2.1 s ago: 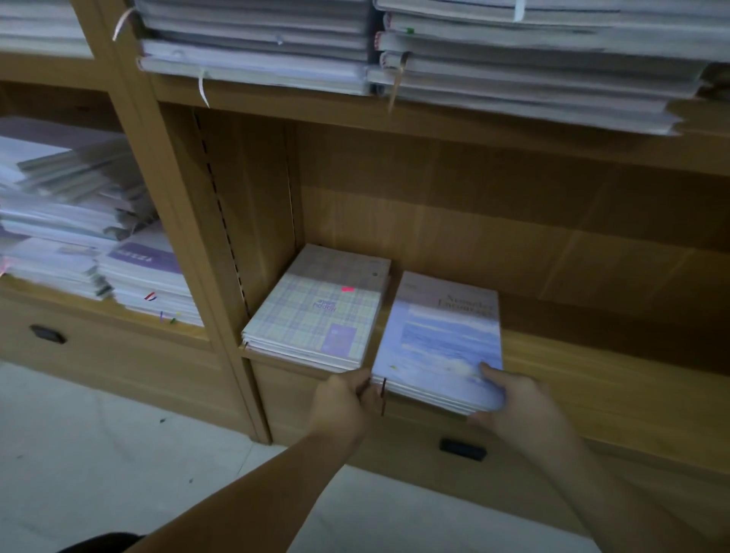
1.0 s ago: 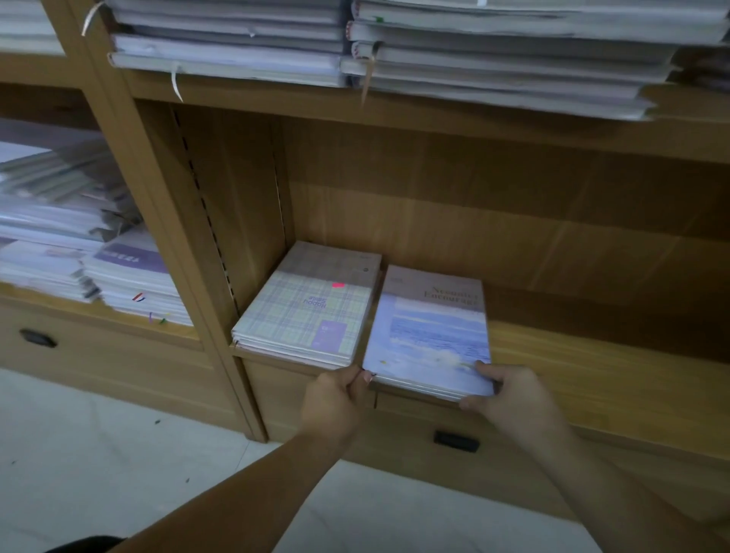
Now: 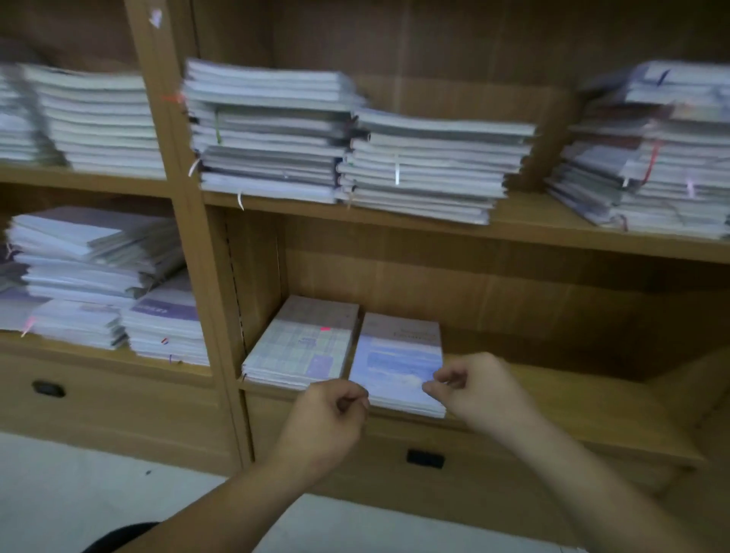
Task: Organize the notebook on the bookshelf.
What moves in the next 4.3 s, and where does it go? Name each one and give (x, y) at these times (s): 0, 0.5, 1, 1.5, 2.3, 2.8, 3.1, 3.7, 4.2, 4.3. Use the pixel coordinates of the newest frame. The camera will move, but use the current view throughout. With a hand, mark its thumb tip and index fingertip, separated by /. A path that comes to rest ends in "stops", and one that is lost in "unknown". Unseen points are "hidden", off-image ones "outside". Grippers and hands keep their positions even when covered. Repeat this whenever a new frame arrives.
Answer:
blue railway-signal notebook stack: (443, 131) (443, 131) (446, 119) (477, 137) (552, 332) (544, 351) (541, 361) (532, 362) (524, 372) (519, 395)
left hand: (362, 402)/(372, 411) (360, 76)/(370, 69) (386, 89)/(388, 109) (408, 93)/(405, 121) (494, 351)/(497, 297) (498, 353)/(490, 330) (491, 360)/(482, 341) (486, 381)/(464, 344) (488, 379)/(470, 349) (485, 388)/(473, 380)
right hand: (423, 382)/(435, 386) (545, 54)/(564, 33) (498, 101)/(513, 136) (553, 127)/(554, 142) (626, 369)/(650, 284) (582, 377)/(610, 338) (570, 383)/(598, 345) (558, 396)/(580, 369) (569, 409)/(567, 385) (567, 421)/(560, 407)

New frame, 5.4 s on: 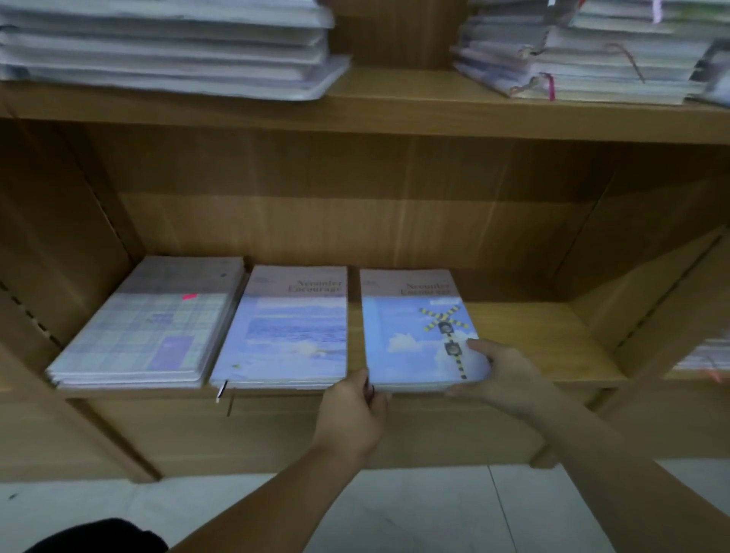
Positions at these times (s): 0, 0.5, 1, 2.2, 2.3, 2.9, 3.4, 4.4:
left hand: (386, 389)/(374, 399) (378, 399)/(381, 395) (372, 422)/(370, 387) (376, 414)/(357, 365) (377, 416)/(357, 364) (382, 419)/(357, 363) (379, 425)/(358, 366) outside
right hand: (444, 398)/(468, 349) (443, 387)/(461, 336) (438, 387)/(460, 341) (452, 383)/(463, 342) (451, 383)/(463, 341) (458, 385)/(467, 354) (470, 386)/(474, 359) outside

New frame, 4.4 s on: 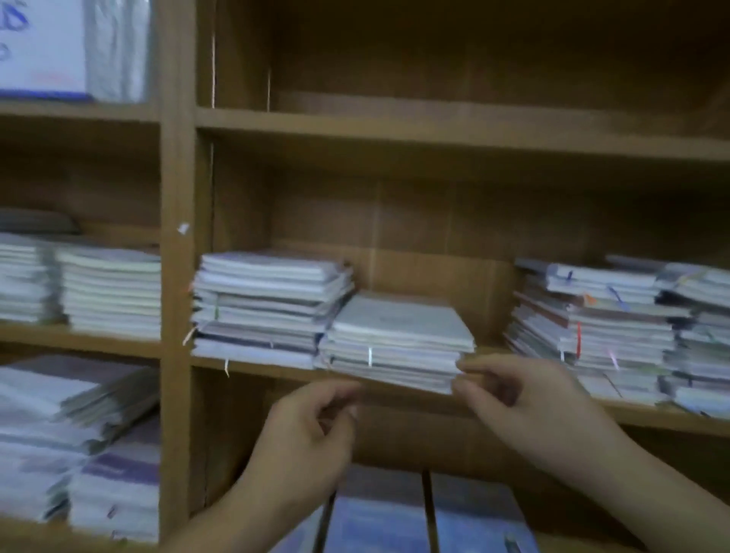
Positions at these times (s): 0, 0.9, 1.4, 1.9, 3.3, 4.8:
green plaid Dream Land notebook stack: (399, 331) (414, 328) (421, 329) (461, 389) outside (655, 552)
left hand: (351, 413)/(365, 396) (341, 321)/(350, 325) (377, 316)/(360, 339) (410, 407)/(397, 347) outside/(580, 513) outside/(585, 521)
right hand: (456, 383)/(453, 371) (467, 327)/(475, 332) (477, 323)/(489, 320) (529, 423)/(518, 367) outside outside

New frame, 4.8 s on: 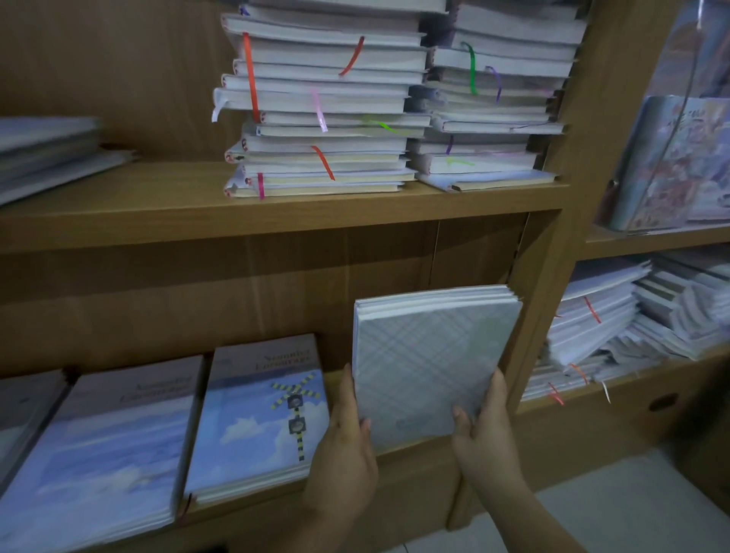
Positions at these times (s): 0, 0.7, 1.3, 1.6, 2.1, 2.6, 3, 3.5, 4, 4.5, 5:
green plaid Dream Land notebook stack: (429, 365) (407, 431) (399, 427) (399, 426) (395, 399) (391, 390) (382, 384) (383, 383) (385, 383) (388, 383) (335, 418)
left hand: (374, 415)/(345, 367) (370, 448)/(342, 413) (372, 506)/(367, 473) (391, 523)/(374, 484) (377, 483)/(365, 480) (377, 498)/(352, 443) (370, 483)/(350, 430) (380, 495)/(348, 428) (371, 509)/(352, 437) (364, 519)/(358, 453) outside
right hand: (453, 404)/(485, 357) (453, 435)/(452, 393) (437, 474)/(452, 435) (447, 503)/(452, 410) (444, 456)/(462, 400) (443, 451)/(456, 406) (431, 445)/(449, 396) (437, 443)/(452, 399) (459, 419)/(450, 415) (461, 421)/(458, 406) (287, 507)/(308, 476)

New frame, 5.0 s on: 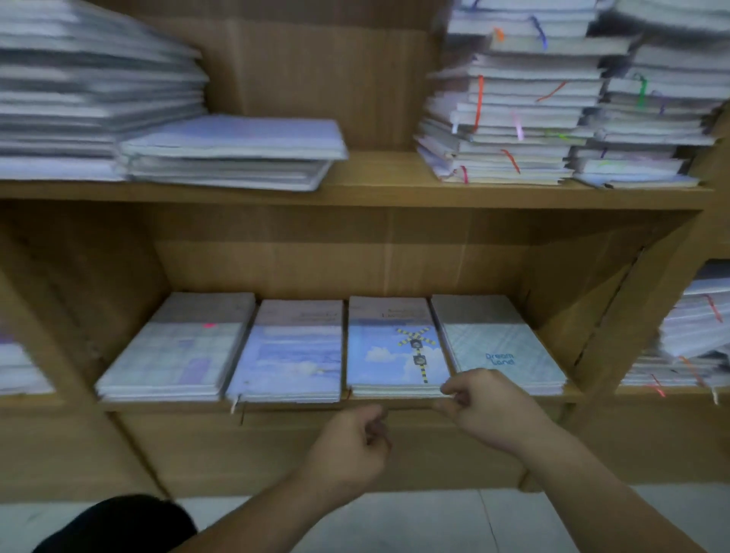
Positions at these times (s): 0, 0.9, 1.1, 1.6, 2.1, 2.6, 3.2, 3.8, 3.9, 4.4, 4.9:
blue Ferris wheel notebook stack: (234, 148) (234, 148) (307, 176) (315, 176) (335, 196) (343, 294) (315, 290) (334, 307) (331, 306) (331, 322) (332, 326)
left hand: (377, 438)/(380, 436) (95, 118)/(102, 117) (105, 118)/(138, 133) (146, 117)/(158, 177) (165, 148)/(183, 178) (194, 302)/(167, 214) (197, 308)/(165, 258) (227, 314)/(217, 278) (226, 313)/(215, 276) (232, 321)/(208, 284) (246, 348)/(211, 303)
right hand: (431, 399)/(439, 388) (230, 97)/(290, 95) (213, 111)/(296, 114) (266, 93)/(306, 107) (312, 129)/(338, 134) (298, 294)/(311, 184) (284, 325)/(342, 241) (322, 319)/(362, 272) (321, 318)/(360, 268) (316, 325)/(356, 282) (318, 340)/(358, 297)

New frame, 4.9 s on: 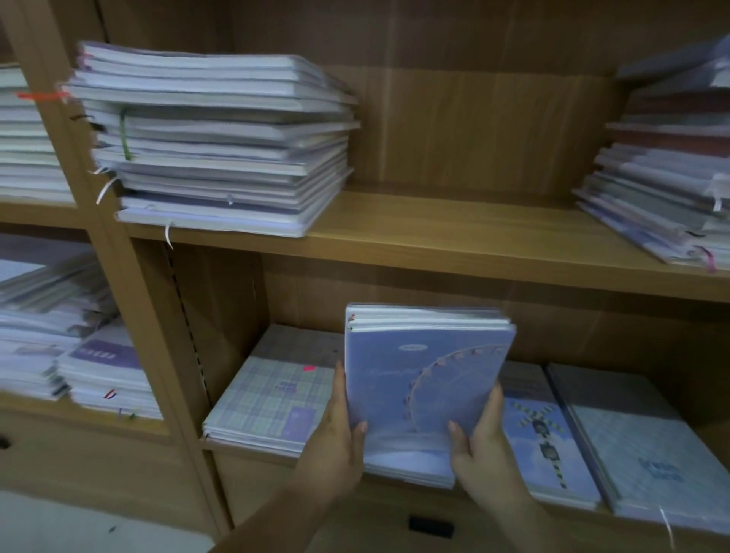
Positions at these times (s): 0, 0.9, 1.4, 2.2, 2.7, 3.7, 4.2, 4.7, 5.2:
blue Ferris wheel notebook stack: (424, 379) (350, 424) (287, 381) (278, 370) stops
left hand: (370, 414)/(340, 358) (278, 435)/(280, 396) (219, 408)/(206, 371) (198, 424)/(198, 400) (207, 448)/(219, 410) (227, 432)/(227, 411) (213, 417)/(217, 396) (207, 409)/(205, 392) (206, 411)/(207, 397)
right hand: (447, 417)/(497, 371) (385, 447)/(413, 383) (324, 380)/(342, 352) (303, 369)/(324, 354) (271, 453)/(322, 374) (283, 441)/(321, 372) (285, 421)/(320, 379) (287, 430)/(314, 392) (289, 431)/(313, 394)

